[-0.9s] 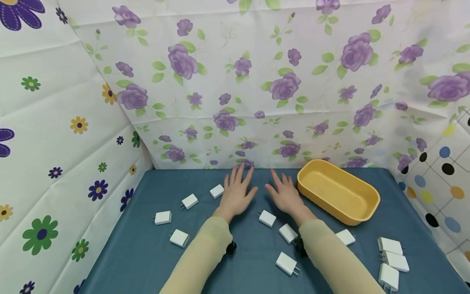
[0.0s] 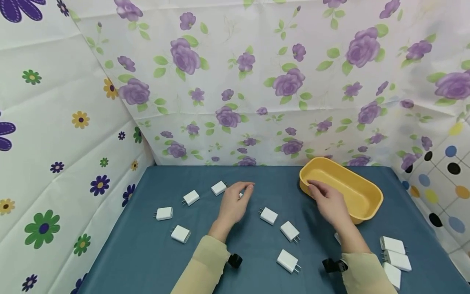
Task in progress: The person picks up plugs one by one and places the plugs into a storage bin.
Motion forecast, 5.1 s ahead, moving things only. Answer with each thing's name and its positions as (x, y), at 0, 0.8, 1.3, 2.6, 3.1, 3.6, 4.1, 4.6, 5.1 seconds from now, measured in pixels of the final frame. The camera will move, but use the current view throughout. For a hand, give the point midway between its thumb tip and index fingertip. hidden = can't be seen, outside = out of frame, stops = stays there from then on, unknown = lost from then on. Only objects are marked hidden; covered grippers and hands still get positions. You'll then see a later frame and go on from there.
yellow plastic storage bin: (342, 189) (341, 190) (338, 191) (289, 186) (279, 186) stops
left hand: (250, 184) (244, 183) (243, 184) (250, 190) (244, 187) stops
right hand: (305, 182) (370, 201) (366, 201) (320, 186) (310, 185) (308, 185) (307, 186) (321, 194) (334, 231)

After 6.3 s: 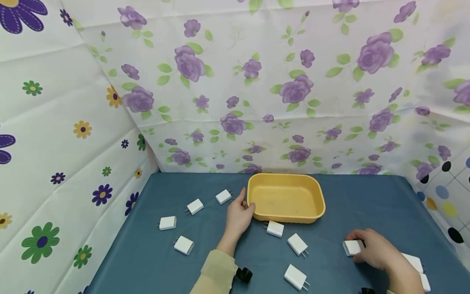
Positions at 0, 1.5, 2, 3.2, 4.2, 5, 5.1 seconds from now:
white charger plug: (352, 247) (287, 192) (267, 193) (259, 193) stops
right hand: (342, 247) (280, 190) (262, 190) (255, 192) (256, 191) (275, 194) (282, 195)

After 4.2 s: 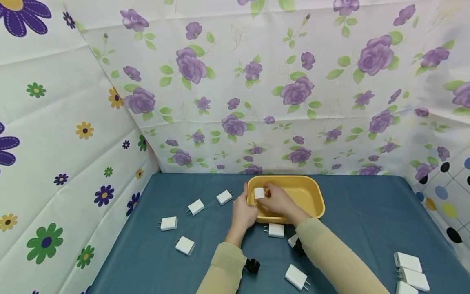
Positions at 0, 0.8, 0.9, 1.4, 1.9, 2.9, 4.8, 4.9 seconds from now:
white charger plug: (408, 262) (408, 262) (408, 262) (408, 262) (408, 262) (405, 257) (385, 243) (383, 242)
right hand: (257, 191) (275, 194) (282, 196) (316, 206) (362, 224) (388, 250) (374, 241) (372, 239)

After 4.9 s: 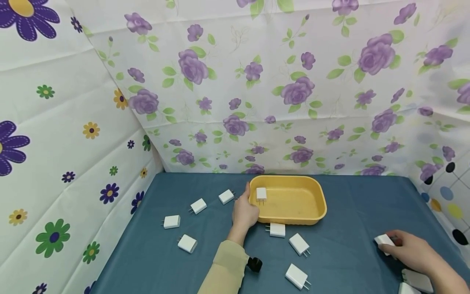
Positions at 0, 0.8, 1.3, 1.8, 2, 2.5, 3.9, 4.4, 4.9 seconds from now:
white charger plug: (385, 243) (360, 219) (331, 204) (295, 194) (286, 192) (278, 193) (273, 193) stops
right hand: (375, 240) (350, 210) (324, 195) (290, 189) (281, 188) (272, 189) (270, 190) stops

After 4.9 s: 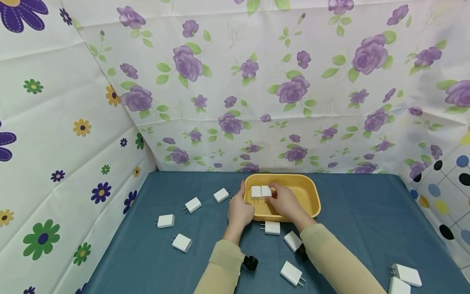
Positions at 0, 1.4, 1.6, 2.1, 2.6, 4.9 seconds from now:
right hand: (264, 190) (262, 189) (263, 186) (273, 182) (299, 194) unknown

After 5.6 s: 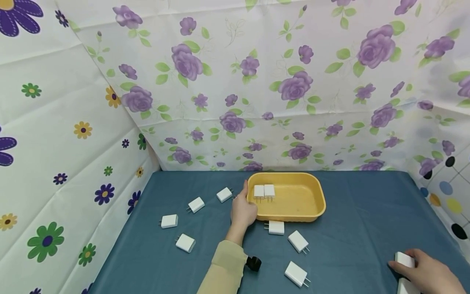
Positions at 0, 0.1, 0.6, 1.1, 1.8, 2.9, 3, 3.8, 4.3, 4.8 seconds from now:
white charger plug: (405, 261) (404, 261) (404, 260) (400, 257) (381, 247) (333, 224) (328, 221) (291, 194) (288, 192) (286, 192)
right hand: (393, 263) (393, 263) (393, 263) (390, 259) (368, 242) (323, 216) (318, 213) (285, 189) (284, 187) (279, 188)

